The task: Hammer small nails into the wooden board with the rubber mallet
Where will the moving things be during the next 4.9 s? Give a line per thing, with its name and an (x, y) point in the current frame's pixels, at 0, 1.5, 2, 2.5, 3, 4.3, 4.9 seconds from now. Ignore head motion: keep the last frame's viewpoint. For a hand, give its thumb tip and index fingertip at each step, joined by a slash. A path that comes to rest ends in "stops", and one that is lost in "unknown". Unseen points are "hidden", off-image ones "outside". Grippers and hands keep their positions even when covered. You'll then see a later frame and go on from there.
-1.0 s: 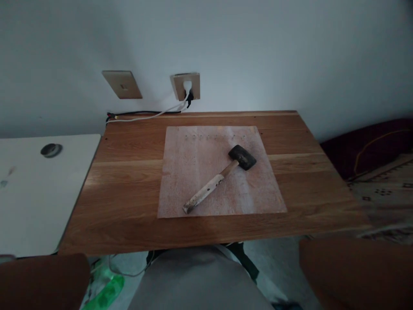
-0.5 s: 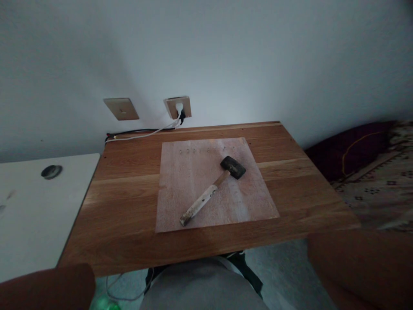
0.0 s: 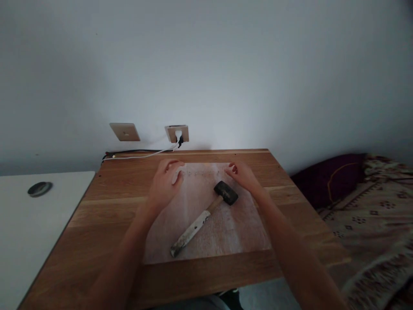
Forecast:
bunch of small metal nails: hidden hidden hidden hidden hidden (193, 186) (204, 192)
left hand: (180, 175)/(183, 168) (183, 175)/(184, 177) (183, 165)/(182, 170) (191, 174)/(190, 177) (180, 165)/(180, 170) (195, 178)/(199, 180) (200, 195)/(203, 198)
right hand: (227, 170)/(228, 169) (218, 167)/(221, 171) (207, 167)/(215, 175) (216, 155)/(216, 165) (200, 174)/(203, 177) (194, 180)/(188, 177) (207, 208)/(204, 212)

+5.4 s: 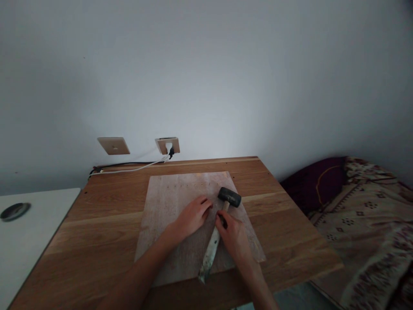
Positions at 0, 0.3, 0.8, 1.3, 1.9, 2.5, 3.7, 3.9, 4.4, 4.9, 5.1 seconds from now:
rubber mallet with black head: (218, 229) (219, 229) (275, 211) (275, 211) (275, 211) (275, 211) (233, 222) (234, 212) (232, 211) (234, 211) (234, 199)
pale wooden board: (194, 222) (194, 222) (194, 225) (239, 211) (247, 209) (190, 216) (182, 217) stops
bunch of small metal nails: (201, 209) (206, 211) (194, 203) stops
left hand: (206, 210)/(214, 210) (204, 215)/(211, 204) (150, 240)/(150, 225) (203, 236)/(207, 219) (219, 240)/(229, 222) (145, 241)/(153, 227) (186, 195)/(192, 193) (193, 187)/(197, 186) (206, 177)/(209, 175) (206, 179)/(209, 177) (207, 180)/(210, 179)
right hand: (219, 216)/(213, 217) (224, 216)/(221, 210) (238, 238)/(238, 225) (281, 220)/(279, 213) (294, 222)/(295, 212) (246, 235)/(243, 226) (228, 212)/(220, 211) (225, 207)/(228, 197) (227, 206)/(226, 196) (226, 207)/(224, 203) (227, 195)/(228, 193)

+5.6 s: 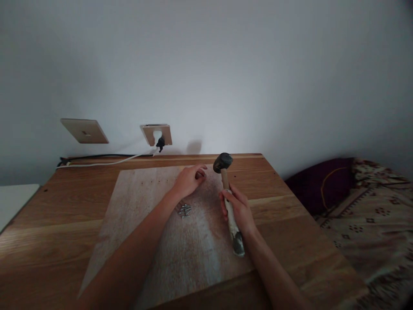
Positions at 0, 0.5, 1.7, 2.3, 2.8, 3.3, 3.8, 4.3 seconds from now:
rubber mallet with black head: (229, 198) (225, 202) (222, 204) (222, 203) (223, 201) stops
small metal nail: hidden hidden hidden hidden hidden hidden (187, 208) (194, 176)
left hand: (204, 179)/(208, 171) (204, 179)/(208, 170) (201, 179)/(207, 167) (202, 179)/(206, 167) (202, 179)/(206, 169) (186, 200)/(185, 199) (184, 209)/(184, 207) (191, 180)/(195, 180)
right hand: (221, 190)/(222, 196) (217, 196)/(219, 201) (213, 200)/(215, 203) stops

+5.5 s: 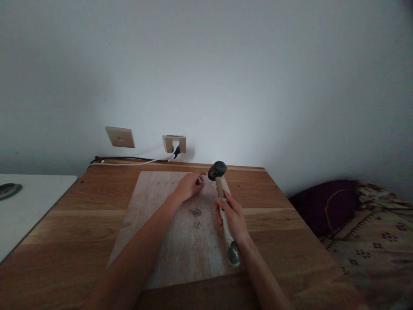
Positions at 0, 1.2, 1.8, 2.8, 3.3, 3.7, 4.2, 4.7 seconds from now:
rubber mallet with black head: (223, 207) (215, 211) (219, 209) stops
small metal nail: hidden hidden hidden hidden (191, 188) (194, 179) (196, 181) (197, 181)
left hand: (201, 185)/(207, 176) (198, 184)/(205, 175) (198, 199)/(201, 197) (196, 201)/(198, 200) (189, 190)/(192, 190) (191, 181)/(195, 183) (190, 184)/(196, 184) (194, 183)/(198, 185)
right hand: (216, 199)/(216, 203) (208, 205)/(208, 208) (214, 201)/(215, 207) stops

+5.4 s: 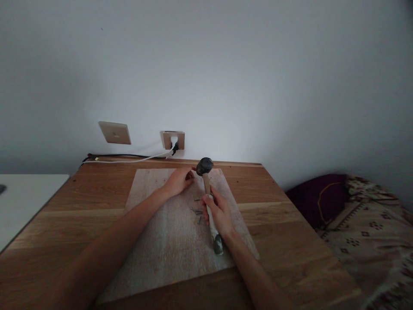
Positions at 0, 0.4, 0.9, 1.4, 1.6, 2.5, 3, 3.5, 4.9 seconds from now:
small metal nail: (197, 200) (197, 200) (197, 200) (197, 200) (197, 200) (187, 176) (189, 177) (184, 176) (185, 177)
left hand: (193, 180)/(196, 174) (193, 180)/(198, 170) (191, 180)/(197, 171) (189, 181)/(196, 171) (190, 182)/(192, 179) (181, 179)/(185, 181) (185, 179)/(191, 181) (183, 180)/(190, 172) (183, 181)/(190, 173)
right hand: (203, 197)/(203, 199) (202, 197)/(202, 199) (201, 199)/(199, 197) (201, 201)/(199, 199) (202, 199)/(203, 201) (205, 196)/(206, 202) (205, 197)/(205, 201) (197, 202)/(193, 197) (197, 202)/(195, 198)

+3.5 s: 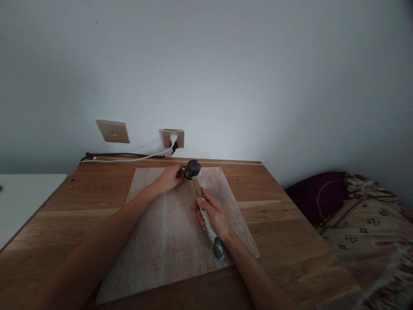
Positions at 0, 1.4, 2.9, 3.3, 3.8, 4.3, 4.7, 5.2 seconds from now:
rubber mallet with black head: (203, 204) (204, 204) (203, 205) (204, 204) (215, 198) stops
left hand: (183, 179)/(189, 171) (183, 180)/(190, 171) (183, 179)/(189, 171) (184, 179)/(190, 172) (188, 202)/(192, 198) (176, 184)/(177, 186) (174, 178)/(176, 182) (177, 178)/(181, 178)
right hand: (197, 201)/(193, 195) (197, 201)/(195, 197) (196, 202)/(194, 200) (198, 201)/(195, 196) (211, 193)/(209, 196) (210, 193)/(208, 195) stops

